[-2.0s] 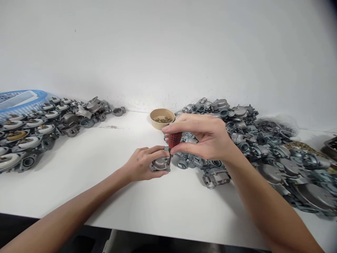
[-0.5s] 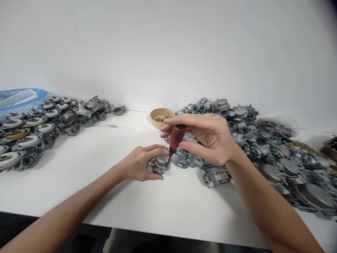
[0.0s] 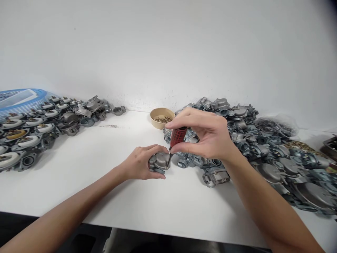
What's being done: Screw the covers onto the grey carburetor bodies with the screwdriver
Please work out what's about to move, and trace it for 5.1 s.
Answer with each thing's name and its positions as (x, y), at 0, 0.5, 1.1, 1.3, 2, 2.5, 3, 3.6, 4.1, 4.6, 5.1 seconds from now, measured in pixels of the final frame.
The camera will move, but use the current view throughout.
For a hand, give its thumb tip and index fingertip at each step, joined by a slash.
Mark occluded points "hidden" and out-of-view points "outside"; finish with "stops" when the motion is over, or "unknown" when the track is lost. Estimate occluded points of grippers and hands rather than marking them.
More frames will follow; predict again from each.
red and black screwdriver: (176, 141) (176, 141) (177, 142) (176, 141) (177, 141) (179, 141) (174, 140) (176, 140) (176, 137) (134, 200) (138, 189)
grey carburetor with cover: (159, 162) (160, 161) (160, 160) (160, 160) (160, 160) (160, 160) (159, 161) (159, 160) (159, 160) (156, 154) (153, 148)
right hand: (174, 149)/(168, 130) (182, 139)/(168, 123) (176, 147)/(170, 132) (178, 142)/(165, 129) (178, 139)/(166, 126) (172, 153)/(166, 132) (177, 143)/(163, 125) (175, 146)/(166, 130) (174, 143)/(161, 125) (150, 186)/(138, 187) (132, 192)/(123, 197)

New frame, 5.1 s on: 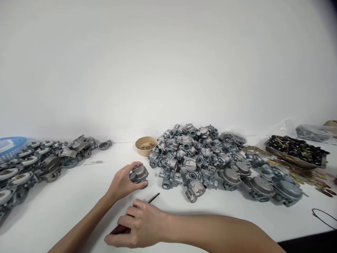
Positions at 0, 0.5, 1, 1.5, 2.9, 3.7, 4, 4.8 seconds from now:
red and black screwdriver: (126, 225) (152, 196) hidden hidden (134, 205) stops
grey carburetor with cover: (138, 174) (208, 135) (209, 134) (194, 131) hidden hidden hidden hidden
grey carburetor body with white float: hidden hidden hidden hidden (26, 174) (20, 171) (19, 170) (112, 160)
left hand: (146, 180)/(142, 165) (214, 143)/(204, 129) (222, 144)/(211, 135) (197, 138)/(195, 136) (37, 172)/(30, 171) (31, 168)/(23, 167) (30, 165)/(21, 165) (115, 161)/(114, 154)
right hand: (120, 229)/(110, 239) (125, 230)/(116, 222) unknown

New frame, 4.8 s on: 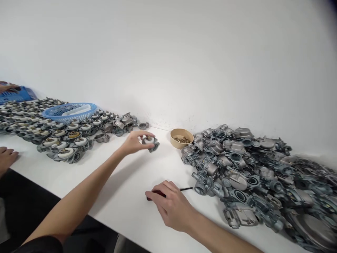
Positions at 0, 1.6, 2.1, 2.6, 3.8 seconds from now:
red and black screwdriver: (162, 194) (155, 210) (157, 209) (158, 207) (161, 209)
grey carburetor body with white float: (150, 143) (172, 171) stops
grey metal carburetor cover: hidden hidden (107, 130) (110, 129) (177, 155)
right hand: (159, 204)/(146, 199) (153, 217)/(140, 215) (153, 217)/(141, 214) (151, 218)/(142, 213) (176, 163)/(177, 143)

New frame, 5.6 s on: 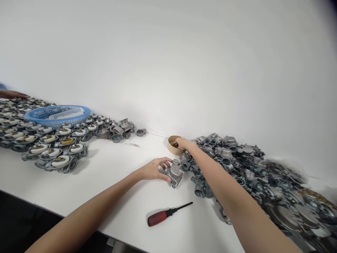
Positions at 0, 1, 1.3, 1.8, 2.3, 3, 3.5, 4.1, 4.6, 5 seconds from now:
small brass screw: hidden hidden (177, 142) (168, 153) (170, 164) (169, 172) (169, 173) hidden hidden hidden
small brass screw: hidden hidden hidden hidden (177, 164) (185, 164) (189, 164) (187, 168) (182, 176) (178, 180)
left hand: (171, 181)/(173, 163) (170, 181)/(173, 163) (170, 178)/(173, 162) (169, 156)/(167, 153) (170, 163)/(170, 163) (168, 171)/(170, 172) (169, 172)/(170, 173) (170, 175)/(169, 172) (175, 185)/(175, 164) (174, 185)/(176, 165)
right hand: (172, 146)/(173, 144) (175, 145)/(176, 144) (174, 141)/(175, 140) (171, 151)/(170, 152) (178, 165)/(175, 168) (188, 198)/(181, 202) (195, 166)/(188, 166) (189, 168)/(188, 170) (183, 177)/(183, 177) (180, 179)/(180, 180)

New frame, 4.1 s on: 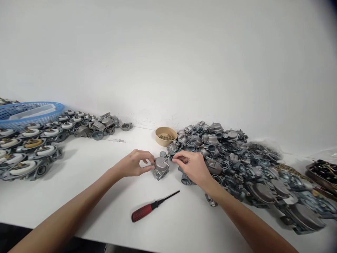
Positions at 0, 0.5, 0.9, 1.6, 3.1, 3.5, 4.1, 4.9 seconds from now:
red and black screwdriver: (152, 206) (152, 206) (152, 206) (152, 206) (189, 156) (185, 156) (185, 158) (185, 160)
grey carburetor body with white float: (161, 171) (159, 169) (159, 170) (158, 170) (166, 183) stops
grey metal carburetor cover: (161, 163) (159, 163) (159, 164) (159, 164) (166, 176) (165, 177) stops
small brass screw: (172, 159) (167, 167) (164, 171) (164, 171) hidden hidden hidden hidden
left hand: (154, 168)/(154, 165) (161, 177)/(160, 156) (160, 177)/(161, 156) (163, 179)/(164, 157) (171, 189)/(174, 167) (170, 189)/(176, 173) stops
right hand: (174, 159)/(173, 161) (168, 168)/(168, 168) (165, 170)/(166, 171) (167, 171)/(164, 173) (191, 163)/(190, 139) (187, 161)/(184, 141) (187, 163)/(185, 145) (188, 163)/(182, 149)

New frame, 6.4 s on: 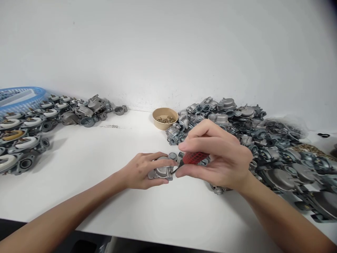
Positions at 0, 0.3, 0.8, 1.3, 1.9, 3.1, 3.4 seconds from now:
red and black screwdriver: (190, 159) (186, 157) (187, 156) (186, 156) (187, 157) (192, 146) (190, 145)
left hand: (168, 181)/(175, 165) (167, 181)/(175, 164) (167, 181)/(175, 164) (167, 181)/(174, 164) (167, 181)/(174, 165) (165, 185)/(170, 159) (162, 179)/(171, 161)
right hand: (179, 167)/(179, 152) (186, 163)/(180, 149) (187, 161)/(180, 145) (192, 159)/(179, 145) (187, 162)/(178, 149) (189, 151)/(188, 128) (190, 152)/(185, 128)

